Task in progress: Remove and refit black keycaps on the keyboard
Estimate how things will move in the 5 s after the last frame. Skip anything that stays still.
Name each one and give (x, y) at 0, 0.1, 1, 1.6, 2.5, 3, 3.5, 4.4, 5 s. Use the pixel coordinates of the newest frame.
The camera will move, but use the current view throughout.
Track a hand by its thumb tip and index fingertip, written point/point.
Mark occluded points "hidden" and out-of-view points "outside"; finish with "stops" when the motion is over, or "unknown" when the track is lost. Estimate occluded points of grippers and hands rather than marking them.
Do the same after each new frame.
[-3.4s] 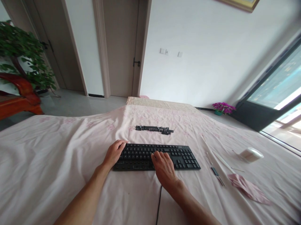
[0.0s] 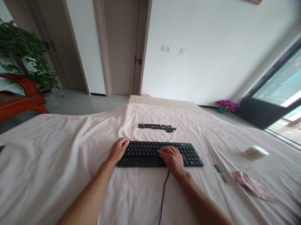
black keycap: (167, 131) (167, 131) (167, 131) (167, 131) (167, 131) (167, 131) (167, 131) (167, 131) (162, 136)
right hand: (161, 155)/(157, 151) (161, 155)/(157, 152) (160, 155)/(157, 153) (161, 155)/(159, 153) (160, 156)/(158, 155) (159, 160)/(157, 155) (165, 151)/(161, 149) (169, 130)/(168, 132) (163, 136)/(163, 135)

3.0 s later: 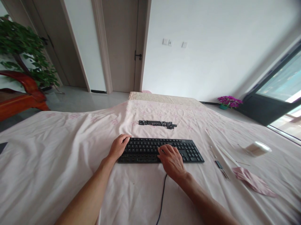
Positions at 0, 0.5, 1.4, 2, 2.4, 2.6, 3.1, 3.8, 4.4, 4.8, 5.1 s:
black keycap: (168, 128) (168, 128) (168, 127) (163, 133) (162, 133) (161, 143) (162, 150) (163, 150) hidden hidden hidden
right hand: (159, 156)/(157, 151) (165, 148)/(162, 145) (170, 126)/(168, 128) (164, 132)/(163, 132) (163, 133)/(162, 132) (163, 144)/(161, 142) (163, 151)/(161, 149) (169, 156)/(161, 149) (169, 153)/(160, 149) (176, 128)/(172, 127) (172, 128)/(170, 129)

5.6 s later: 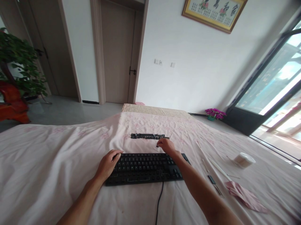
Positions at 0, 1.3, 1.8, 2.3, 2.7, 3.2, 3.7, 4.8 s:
black keycap: (158, 146) (140, 163) (140, 170) (137, 177) (137, 179) (137, 183) stops
left hand: (119, 154)/(123, 153) (137, 166)/(138, 158) (139, 173)/(139, 167) (136, 182)/(139, 174) (135, 184)/(138, 177) (135, 187)/(138, 181) stops
right hand: (159, 145)/(158, 145) (141, 164)/(137, 162) unknown

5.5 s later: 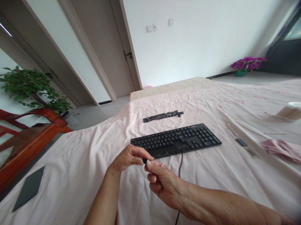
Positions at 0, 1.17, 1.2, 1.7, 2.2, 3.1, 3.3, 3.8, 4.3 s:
black keycap: (145, 161) (147, 153) (147, 153) (150, 146) (151, 145) (150, 144) (150, 144) (150, 147) (151, 148)
left hand: (144, 163)/(150, 159) (147, 153)/(144, 149) (147, 153)/(144, 149) (148, 147)/(149, 145) (148, 146)/(148, 143) (147, 144)/(146, 143) (147, 144)/(146, 143) (149, 144)/(148, 145) (149, 144)/(149, 145)
right hand: (148, 165)/(151, 164) (148, 155)/(147, 149) (149, 155)/(147, 149) (150, 149)/(148, 144) (152, 147)/(149, 142) (154, 144)/(151, 141) (154, 144)/(150, 142) (153, 147)/(147, 143) (154, 147)/(150, 145)

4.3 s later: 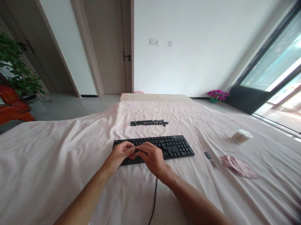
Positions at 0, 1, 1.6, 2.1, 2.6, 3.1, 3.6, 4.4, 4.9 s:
black keycap: (136, 151) (157, 149) (156, 148) hidden hidden hidden hidden hidden hidden
black keycap: (164, 125) (164, 125) (164, 125) (164, 125) (164, 125) (164, 125) (161, 128) (159, 139) (162, 148)
left hand: (135, 147)/(134, 148) (113, 142)/(115, 140) stops
right hand: (139, 150)/(136, 148) (158, 149)/(156, 147) (160, 151)/(155, 147) (162, 155)/(155, 147) (171, 134)/(166, 131) (166, 124)/(164, 124) (163, 127)/(162, 127) (161, 139)/(159, 138) (161, 149)/(159, 148)

